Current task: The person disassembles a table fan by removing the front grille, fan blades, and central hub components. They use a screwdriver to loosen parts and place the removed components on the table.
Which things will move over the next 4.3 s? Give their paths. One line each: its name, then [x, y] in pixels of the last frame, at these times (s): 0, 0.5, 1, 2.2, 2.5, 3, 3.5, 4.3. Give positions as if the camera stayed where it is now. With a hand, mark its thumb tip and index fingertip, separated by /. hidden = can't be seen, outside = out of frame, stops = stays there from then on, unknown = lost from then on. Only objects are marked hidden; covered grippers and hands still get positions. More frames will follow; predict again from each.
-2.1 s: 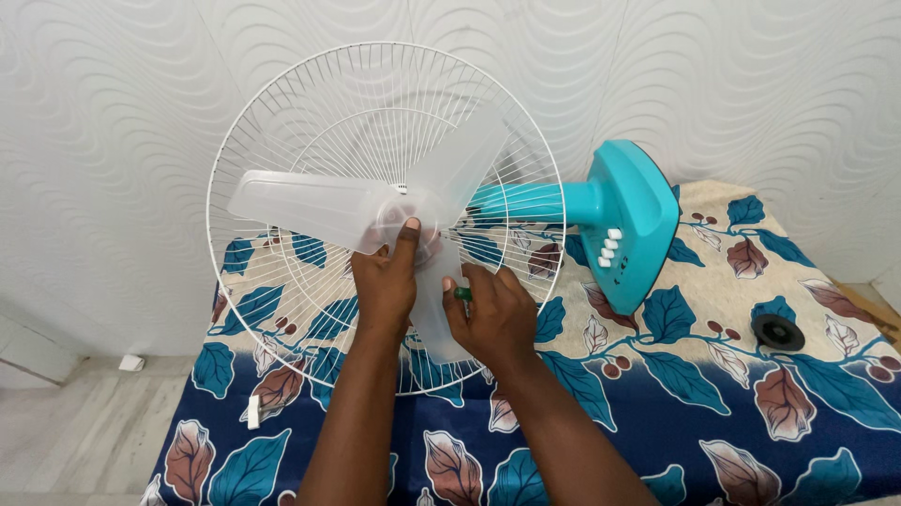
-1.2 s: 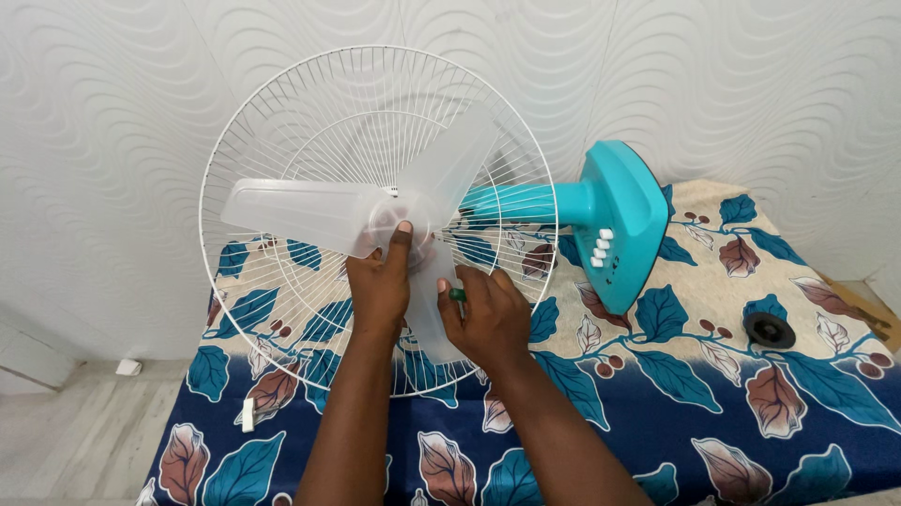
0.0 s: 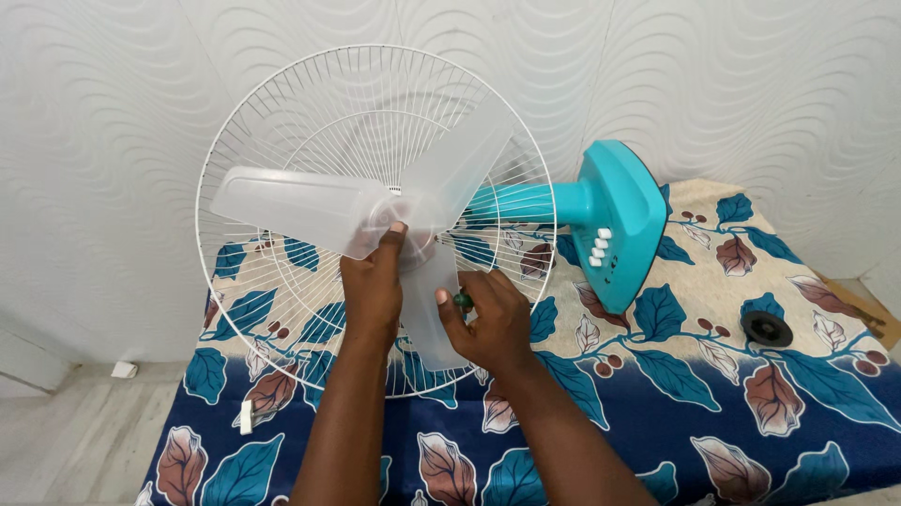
translucent three-blade fan propeller: [400, 225] [425, 223] [551, 181] [747, 254] [748, 266] [756, 284] [757, 294] [761, 294]
green-handled screwdriver: [462, 299] [484, 292] [589, 278] [761, 296] [751, 305] [766, 309] [762, 313] [792, 329]
left hand: [398, 227]/[396, 218] [403, 222]/[422, 210] [502, 225]/[506, 221] [668, 330]/[654, 341] [667, 335]/[655, 336] [690, 368]/[657, 321] [688, 363]/[655, 315] [674, 364]/[647, 322]
right hand: [439, 291]/[454, 287] [448, 283]/[448, 276] [559, 249]/[548, 257] [731, 277]/[716, 284] [730, 285]/[713, 298] [746, 294]/[750, 306] [742, 297]/[765, 310] [757, 327]/[805, 343]

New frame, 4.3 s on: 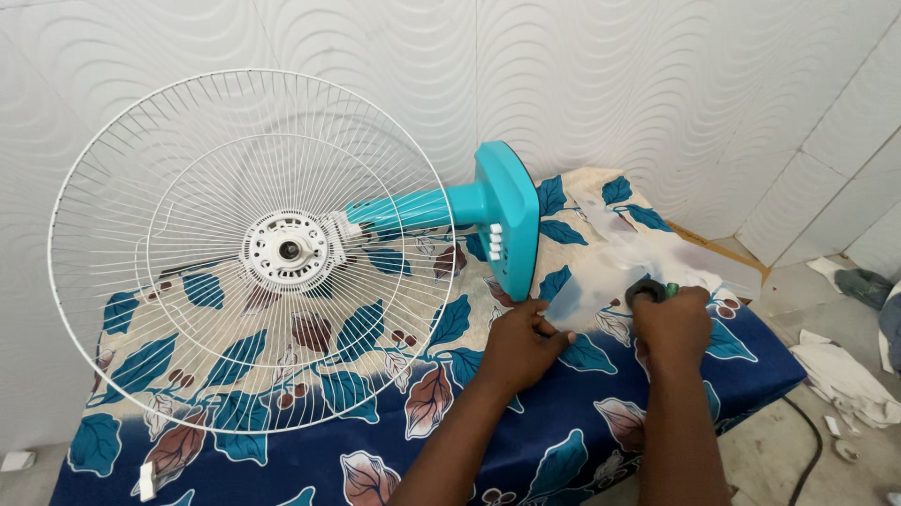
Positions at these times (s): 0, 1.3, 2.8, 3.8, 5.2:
green-handled screwdriver: [670, 290] [385, 288] [348, 304] stops
left hand: [573, 339]/[548, 305] [317, 270]/[274, 244] [313, 261]/[264, 234] [287, 279]/[270, 234] [307, 269]/[264, 244]
right hand: [643, 293]/[683, 299] [369, 282]/[371, 273] [349, 306]/[343, 272] stops

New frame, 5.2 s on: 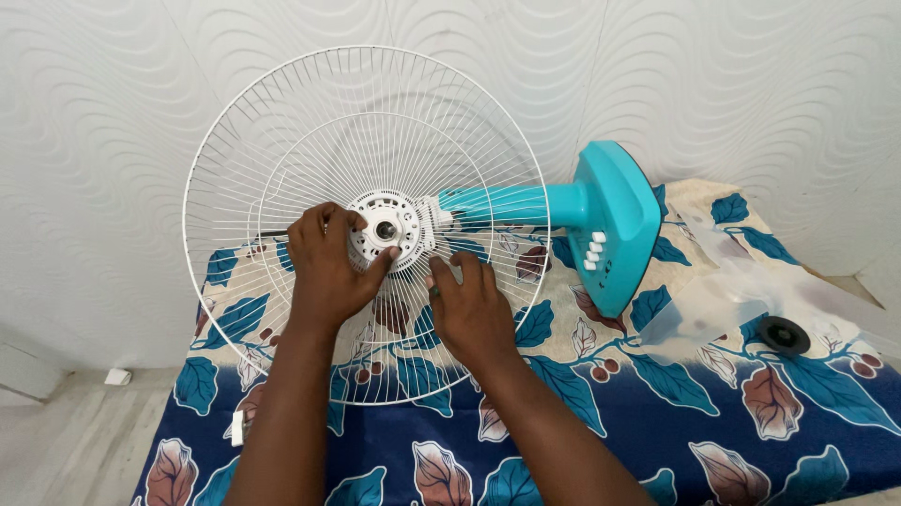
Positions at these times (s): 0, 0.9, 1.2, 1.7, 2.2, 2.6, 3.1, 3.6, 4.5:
left hand: [396, 253]/[359, 222] [406, 247]/[383, 208] [376, 257]/[387, 210] [362, 246]/[388, 209] [383, 257]/[374, 215] [404, 248]/[362, 235] [398, 252]/[369, 252] [381, 253]/[375, 209] [404, 254]/[369, 253]

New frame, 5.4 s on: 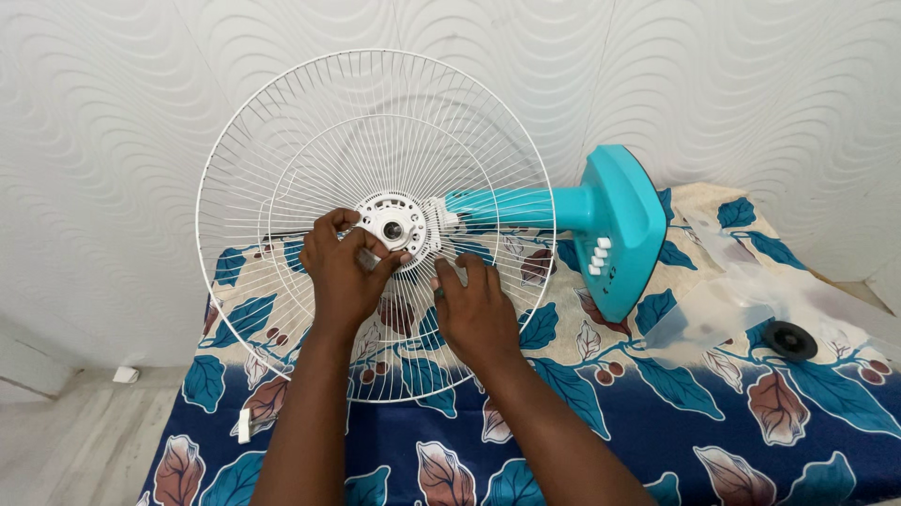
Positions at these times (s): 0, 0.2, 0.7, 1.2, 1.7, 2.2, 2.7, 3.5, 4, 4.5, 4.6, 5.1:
left hand: [409, 262]/[379, 251] [411, 260]/[370, 211] [413, 260]/[373, 226] [413, 261]/[373, 235] [414, 260]/[375, 249] [412, 259]/[365, 221] [412, 259]/[365, 226] [411, 261]/[370, 225] [414, 261]/[371, 229] [413, 260]/[368, 224] [412, 261]/[373, 214] [413, 260]/[367, 235]

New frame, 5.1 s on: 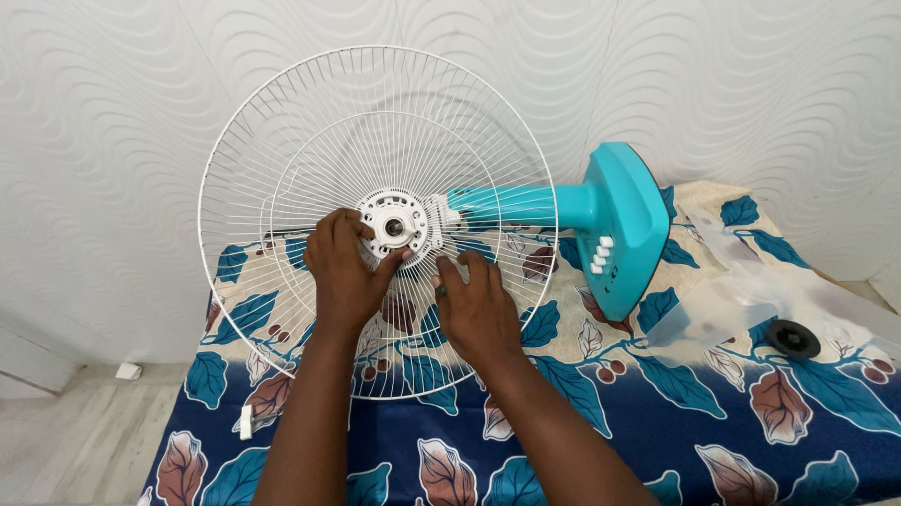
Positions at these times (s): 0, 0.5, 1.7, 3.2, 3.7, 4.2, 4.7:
left hand: [414, 256]/[368, 231] [406, 253]/[368, 207] [408, 257]/[364, 228] [409, 257]/[367, 236] [406, 256]/[359, 226] [405, 259]/[362, 223] [405, 258]/[367, 224]
right hand: [438, 288]/[440, 258] [427, 291]/[415, 244] [428, 289]/[422, 234] [427, 287]/[421, 234] [427, 288]/[421, 233] [425, 289]/[419, 242] [427, 288]/[419, 241]

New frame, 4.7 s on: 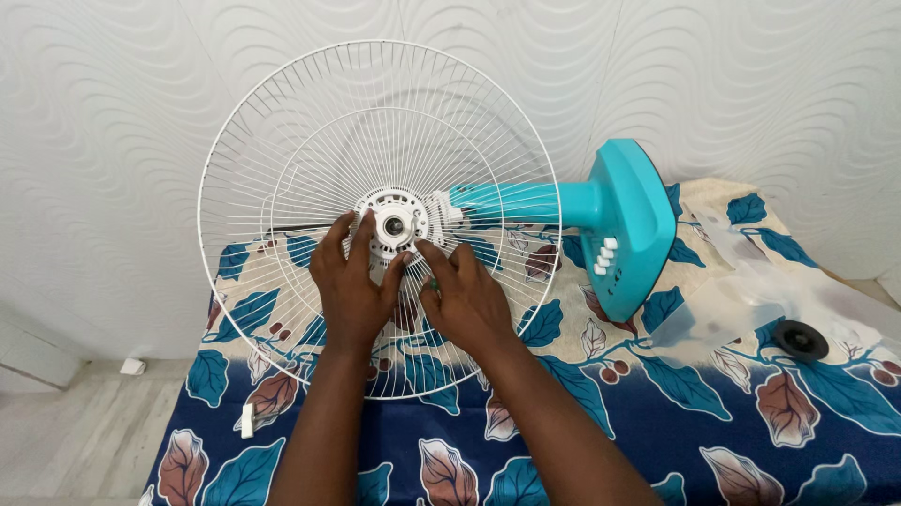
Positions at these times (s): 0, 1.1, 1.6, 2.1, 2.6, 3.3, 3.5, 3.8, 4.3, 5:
green-handled screwdriver: [434, 285] [432, 285] [433, 284] [431, 286] [432, 288] [433, 290] [437, 294] [444, 293] [446, 296] [451, 302]
white plastic lock nut: [394, 226] [394, 227] [394, 230] [392, 228] [394, 229] [393, 230] [392, 231] [394, 238] [397, 248] [402, 267]
white wire fan grille: [380, 221] [380, 221] [380, 221] [380, 221] [380, 221] [380, 221] [376, 223] [377, 228] [378, 233] [383, 242]
left hand: [406, 258]/[369, 224] [409, 259]/[369, 243] [410, 258]/[371, 247] [405, 255]/[369, 227] [405, 251]/[372, 220] [402, 253]/[378, 218] [399, 251]/[372, 216] [397, 253]/[378, 225] [396, 262]/[385, 234] [398, 273]/[396, 249]
right hand: [429, 288]/[421, 241] [427, 291]/[418, 234] [429, 288]/[423, 228] [428, 289]/[415, 232] [428, 290]/[419, 233] [425, 285]/[421, 229] [427, 280]/[432, 229] [433, 279]/[439, 232] [434, 281]/[438, 246] [429, 295]/[442, 250]

